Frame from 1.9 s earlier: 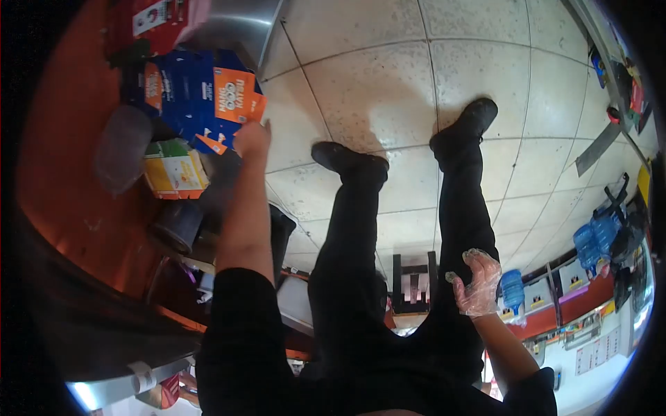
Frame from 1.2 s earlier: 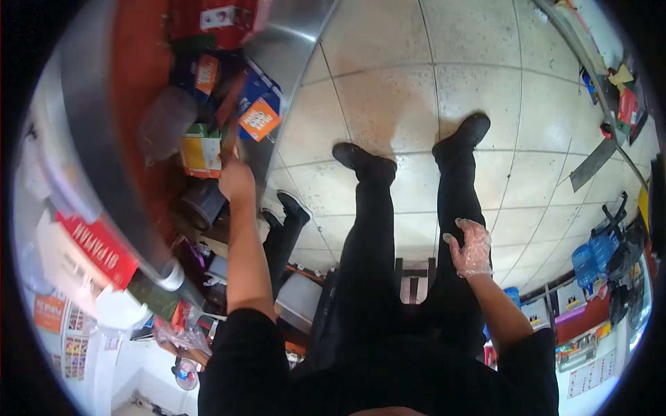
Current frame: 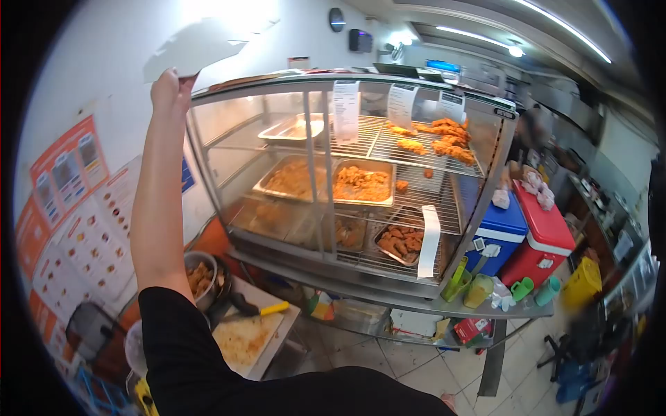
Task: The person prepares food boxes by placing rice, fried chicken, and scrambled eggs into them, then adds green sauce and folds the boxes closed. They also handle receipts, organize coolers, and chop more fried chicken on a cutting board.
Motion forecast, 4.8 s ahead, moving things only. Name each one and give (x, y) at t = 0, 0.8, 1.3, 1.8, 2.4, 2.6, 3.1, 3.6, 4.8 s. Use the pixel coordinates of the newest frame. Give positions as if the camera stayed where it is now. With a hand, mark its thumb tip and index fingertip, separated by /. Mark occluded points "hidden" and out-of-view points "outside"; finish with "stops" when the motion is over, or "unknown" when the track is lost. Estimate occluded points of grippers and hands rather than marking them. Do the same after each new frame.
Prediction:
blue and orange foldable food box with white interior: (206, 44) (289, 72) (269, 59) (402, 158) (552, 347) (520, 371) (553, 359) (597, 322) (613, 281)
left hand: (176, 62)/(176, 58) (276, 66)/(271, 69) (272, 31)/(275, 38) unknown
right hand: (439, 393)/(443, 393) (404, 395)/(400, 402) (411, 381)/(409, 386) unknown

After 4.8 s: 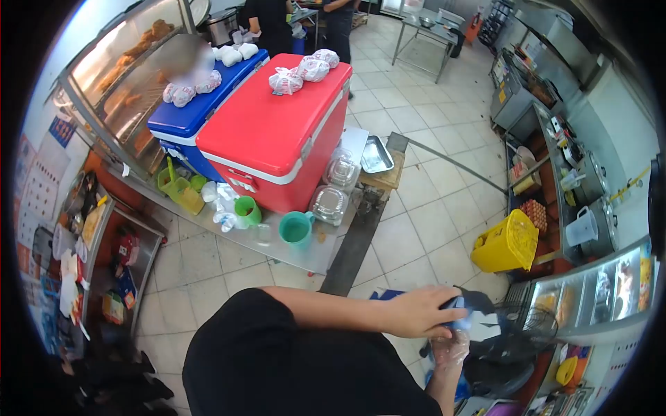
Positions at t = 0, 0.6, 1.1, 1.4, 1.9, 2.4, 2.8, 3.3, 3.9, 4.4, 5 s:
blue and orange foldable food box with white interior: (442, 312) (497, 201) (518, 138) (514, 112) (513, 123) (477, 161) (479, 184) (498, 198) (475, 203) (430, 221) (343, 394)
left hand: (443, 331)/(463, 311) (495, 233)/(510, 221) (512, 162)/(523, 152) (512, 139)/(516, 129) (508, 139)/(513, 130) (448, 173)/(444, 176) (452, 193)/(456, 201) (488, 196)/(477, 187) (473, 218)/(456, 209) (433, 252)/(424, 254) (371, 383)/(371, 380)
right hand: (461, 318)/(454, 302) (512, 232)/(502, 227) (537, 181)/(533, 181) (512, 134)/(510, 139) (504, 126)/(503, 131) (492, 181)/(487, 179) (483, 196)/(477, 197) (485, 219)/(478, 214) (474, 216)/(467, 215) (431, 248)/(430, 247) (370, 382)/(358, 388)

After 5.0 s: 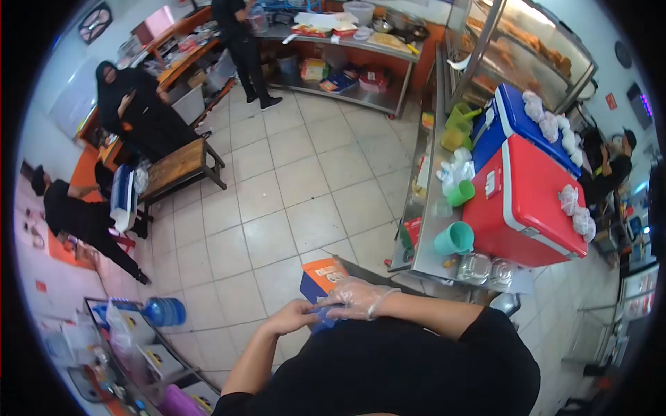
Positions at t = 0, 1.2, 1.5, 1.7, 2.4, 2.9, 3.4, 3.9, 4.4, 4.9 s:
blue and orange foldable food box with white interior: (326, 289) (341, 27) (365, 16) (376, 23) stops
fried chicken fillet: hidden hidden hidden hidden hidden hidden hidden (528, 43) (492, 7) (395, 45)
left hand: (318, 317)/(319, 318) (353, 41)/(348, 43) (379, 24)/(374, 24) (375, 37)/(374, 34) (368, 70)/(369, 73) (361, 83)/(360, 84) (362, 81)/(363, 84) (357, 35)/(359, 37) (367, 32)/(371, 30) (367, 27)/(369, 26)
right hand: (333, 316)/(322, 304) (389, 77)/(388, 79) (396, 67)/(397, 71) (384, 106)/(385, 112) (366, 129)/(366, 137) (459, 8)/(461, 2) (515, 25)/(521, 31) (525, 46)/(534, 48) (495, 4)/(501, 11) (395, 37)/(400, 39)

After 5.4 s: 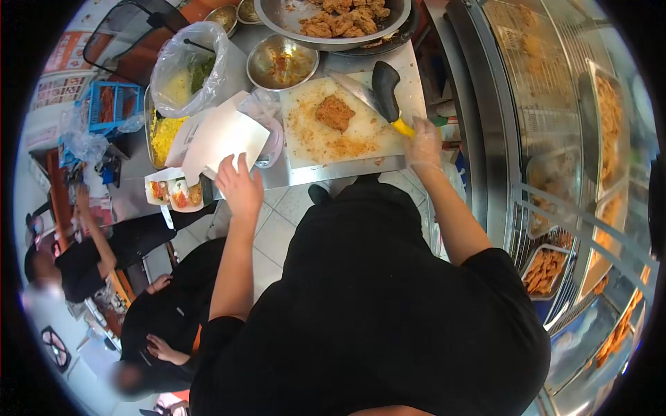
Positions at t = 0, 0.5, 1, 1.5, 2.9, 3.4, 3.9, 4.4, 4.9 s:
fried chicken fillet: (334, 112) (339, 113) (343, 130) (349, 126) (346, 133) (342, 131) (340, 134) (339, 136) (330, 143)
yellow-handled knife: (383, 112) (373, 126) (364, 131) (364, 129) (357, 140) (350, 145) (346, 149) (366, 122) (368, 139)
left hand: (253, 170)/(244, 152) (324, 117)/(338, 97) (329, 119)/(321, 100) (339, 124)/(333, 101) (329, 139)/(321, 116) (322, 137)/(318, 113) (314, 145)/(313, 119) (275, 198)/(274, 177) (352, 323)/(355, 322)
right hand: (411, 133)/(416, 116) (392, 162)/(395, 155) (377, 143)/(392, 156) (380, 135)/(396, 149) (370, 146)/(389, 161) (363, 153)/(380, 169) (356, 157)/(374, 170) (379, 146)/(395, 147) (313, 160)/(315, 127)

